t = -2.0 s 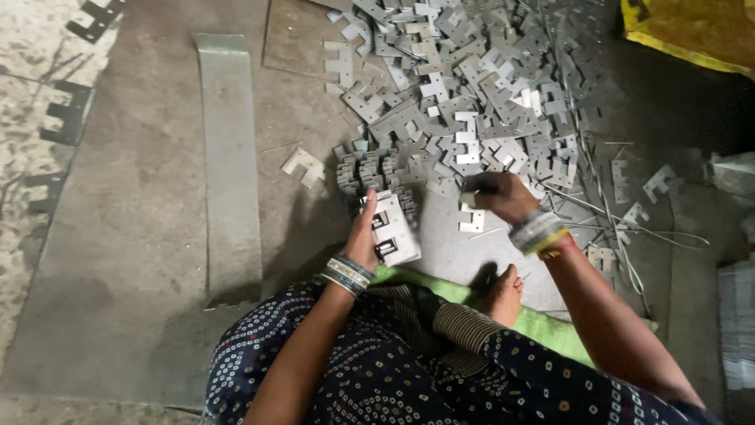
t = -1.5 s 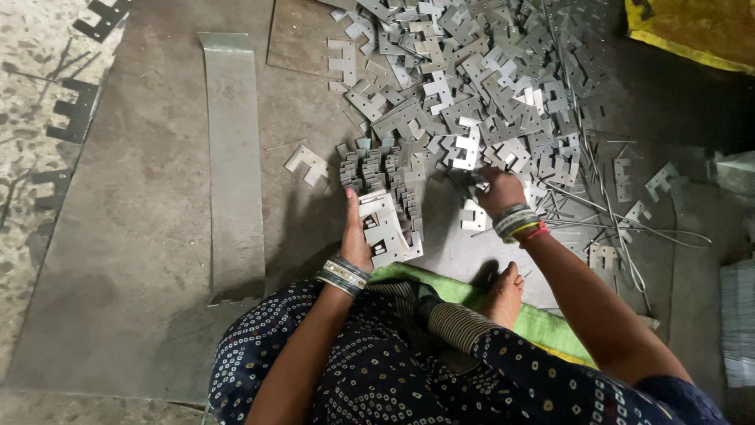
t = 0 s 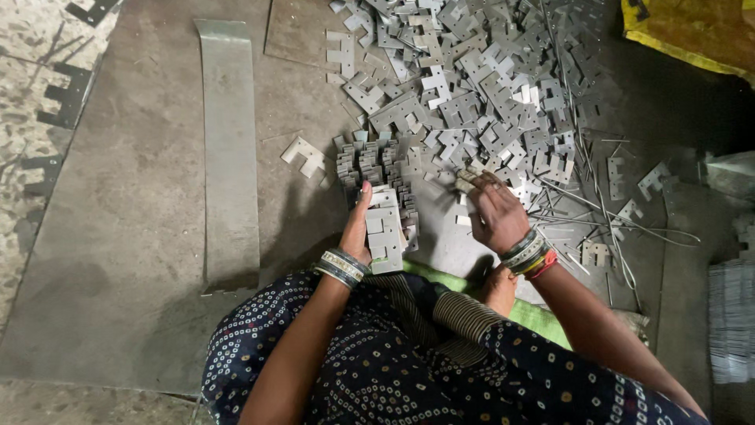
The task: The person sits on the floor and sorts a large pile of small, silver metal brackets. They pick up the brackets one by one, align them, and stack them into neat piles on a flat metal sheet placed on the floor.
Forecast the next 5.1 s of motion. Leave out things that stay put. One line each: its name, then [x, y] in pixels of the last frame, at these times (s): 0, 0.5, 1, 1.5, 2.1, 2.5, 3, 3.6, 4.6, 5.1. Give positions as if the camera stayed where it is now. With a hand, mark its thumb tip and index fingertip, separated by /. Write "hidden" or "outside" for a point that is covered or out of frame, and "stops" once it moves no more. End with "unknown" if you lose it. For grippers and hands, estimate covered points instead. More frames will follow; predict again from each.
small stack of E-shaped metal brackets: [383, 231] [383, 230] [386, 231] [382, 229] [388, 230] [381, 229] [378, 233] [374, 230] [365, 222] [375, 224]
E-shaped metal bracket: [466, 210] [483, 201] hidden hidden hidden hidden hidden hidden hidden hidden
left hand: [364, 187]/[391, 203] [372, 194]/[388, 202] [395, 212]/[396, 201] [377, 196]/[391, 201] [378, 196]/[395, 198] [359, 189]/[394, 200] [363, 200]/[383, 204] [346, 191]/[373, 192] [329, 186]/[372, 194] [358, 191]/[374, 195]
right hand: [476, 203]/[474, 193] [481, 201]/[490, 188] [495, 184]/[491, 165] [479, 201]/[491, 186] [469, 199]/[479, 189] [485, 208]/[492, 191] [452, 192]/[448, 179] [467, 176]/[467, 163] [469, 192]/[484, 180] [445, 199]/[435, 177]

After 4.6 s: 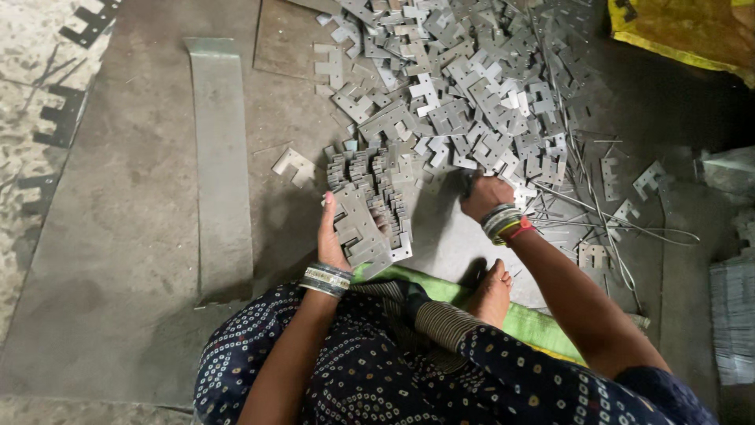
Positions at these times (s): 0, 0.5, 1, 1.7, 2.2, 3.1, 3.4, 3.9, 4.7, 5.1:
small stack of E-shaped metal brackets: [360, 230] [370, 232] [362, 235] [380, 233] [371, 237] [361, 240] [347, 237] [351, 229] [298, 224] [292, 199]
thick stack of E-shaped metal brackets: [368, 177] [368, 177] [368, 177] [368, 177] [368, 177] [368, 177] [368, 177] [368, 177] [352, 186] [345, 193]
left hand: [322, 196]/[366, 202] [352, 200]/[369, 203] [334, 199]/[372, 209] [355, 203]/[373, 209] [362, 203]/[374, 202] [339, 198]/[367, 203] [315, 196]/[350, 201] [314, 199]/[348, 196] [297, 206]/[301, 197] [304, 221]/[283, 203]
right hand: [464, 196]/[479, 184] [438, 205]/[428, 183] [494, 178]/[501, 160] [446, 238]/[441, 234] [511, 179]/[514, 166] [404, 273]/[403, 258] [401, 279]/[391, 273] [405, 221]/[384, 212] [379, 218]/[375, 178] [373, 224]/[360, 178]

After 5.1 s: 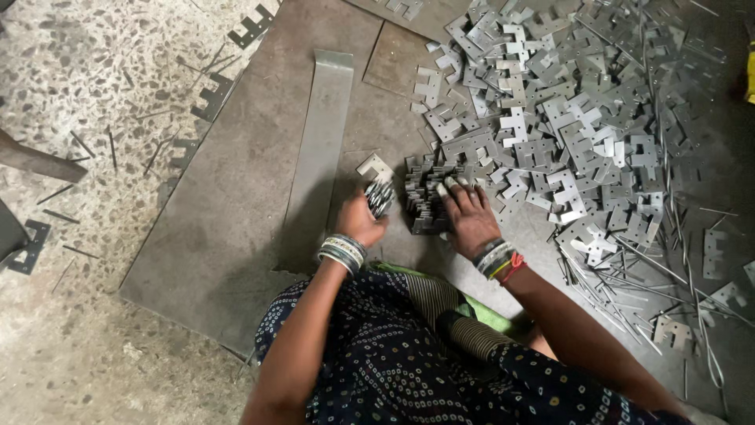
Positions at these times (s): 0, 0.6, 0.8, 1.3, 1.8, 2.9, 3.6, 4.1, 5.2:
small stack of E-shaped metal brackets: [379, 198] [377, 202] [379, 208] [345, 198] [326, 157] [329, 153] [335, 156] [322, 178] [312, 168]
thick stack of E-shaped metal brackets: [429, 201] [428, 216] [427, 225] [424, 224] [425, 223] [422, 224] [305, 231] [314, 208] [309, 202]
left hand: [385, 220]/[370, 201] [370, 221]/[366, 187] [362, 231]/[360, 190] [358, 198]/[347, 195] [308, 169]/[323, 140] [306, 162]/[321, 140] [337, 181]/[329, 147] [337, 133]/[320, 152] [256, 150]/[283, 135]
right hand: [447, 237]/[445, 191] [445, 242]/[442, 197] [441, 251]/[445, 203] [439, 253]/[444, 200] [435, 254]/[440, 200] [421, 230]/[432, 193] [318, 252]/[300, 204] [329, 227]/[342, 151] [319, 187]/[344, 152]

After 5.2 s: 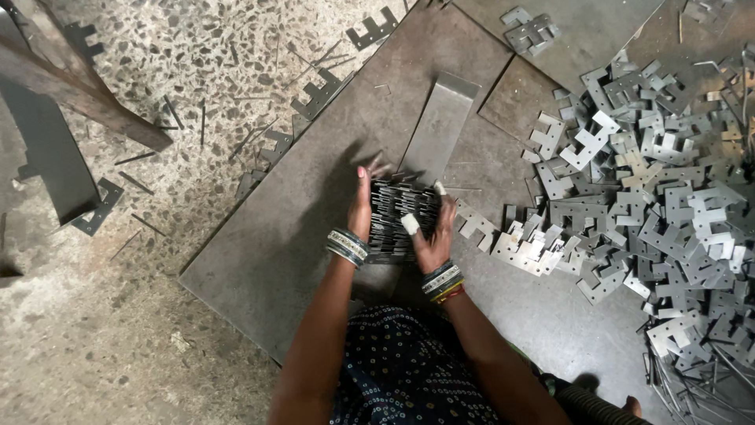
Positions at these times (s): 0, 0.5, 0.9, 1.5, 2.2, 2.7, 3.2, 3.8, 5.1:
small stack of E-shaped metal brackets: [405, 198] [403, 204] [409, 207] [407, 206] [415, 208] [414, 210] [406, 211] [400, 209] [483, 58]
thick stack of E-shaped metal brackets: [395, 233] [394, 238] [399, 241] [400, 243] [402, 245] [407, 239] [400, 242] [394, 238] [469, 89]
left hand: [358, 170]/[382, 158] [362, 166]/[386, 151] [355, 169]/[392, 155] [354, 166]/[393, 150] [366, 170]/[403, 164] [402, 186]/[407, 180] [383, 285]/[365, 216] [382, 266]/[359, 212] [442, 262]/[424, 254]
right hand: [407, 218]/[439, 189] [400, 224]/[432, 190] [405, 222]/[449, 189] [404, 223]/[444, 186] [410, 222]/[452, 192] [401, 257]/[430, 184] [409, 269]/[417, 195] [398, 271]/[412, 203] [542, 240]/[547, 189]

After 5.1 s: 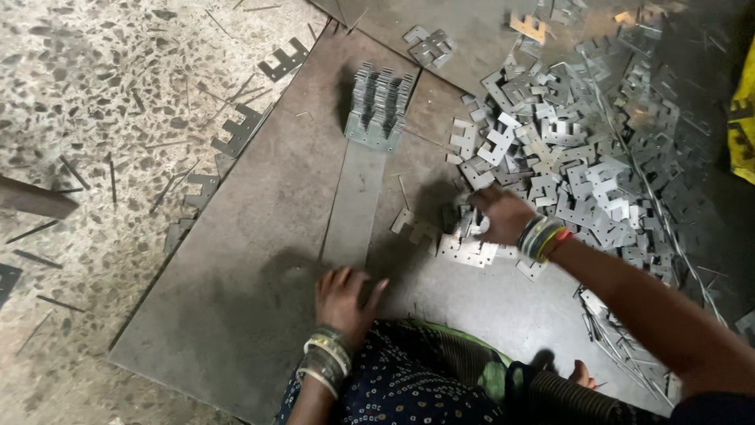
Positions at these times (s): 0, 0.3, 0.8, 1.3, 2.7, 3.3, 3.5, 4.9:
loose bunch of E-shaped metal brackets: [470, 236] [465, 233] [434, 202] [379, 125] hidden hidden hidden hidden
left hand: [386, 285]/[367, 280] [440, 237]/[423, 234] [405, 215]/[394, 212] [369, 172]/[324, 139] [379, 251]/[366, 220] [387, 375]/[388, 334] [357, 386]/[354, 347] [448, 287]/[440, 276]
right hand: [471, 241]/[465, 194] [463, 258]/[471, 217] [440, 210]/[437, 193] [389, 150]/[419, 102] [647, 271]/[642, 234] outside/[751, 356] [746, 391]/outside [710, 377]/[714, 357]

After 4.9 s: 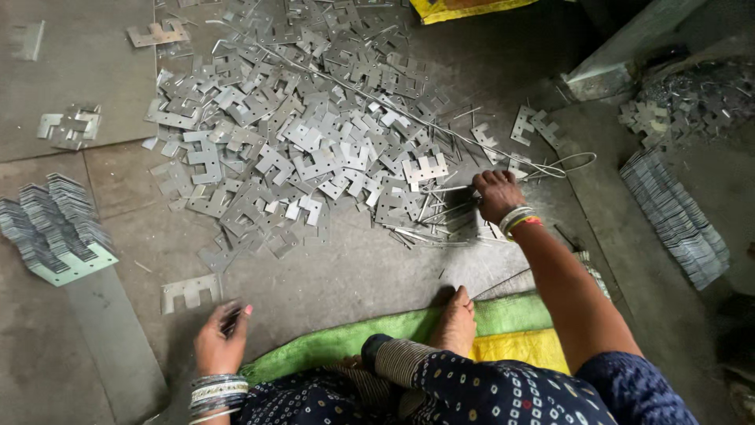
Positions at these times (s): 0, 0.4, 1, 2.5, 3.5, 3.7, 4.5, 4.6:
long looped metal wire: [519, 177] [517, 179] [510, 159] [525, 184] stops
E-shaped metal bracket: [191, 292] [191, 292] [191, 292] [221, 308] hidden hidden hidden hidden
E-shaped metal bracket: hidden hidden hidden hidden hidden hidden [252, 269] [263, 286]
left hand: [246, 310]/[239, 304] [255, 313]/[246, 304] [255, 322]/[245, 309] [265, 308]/[232, 291] [294, 309]/[279, 300] [246, 293]/[235, 295] [262, 275]/[257, 266] [267, 283]/[261, 280]
right hand: [482, 199]/[475, 183] [488, 183]/[486, 178] [492, 127]/[498, 125] [385, 214]/[388, 199] [327, 149]/[318, 141] [321, 136]/[306, 127] [352, 222]/[331, 219] [348, 221]/[331, 220]

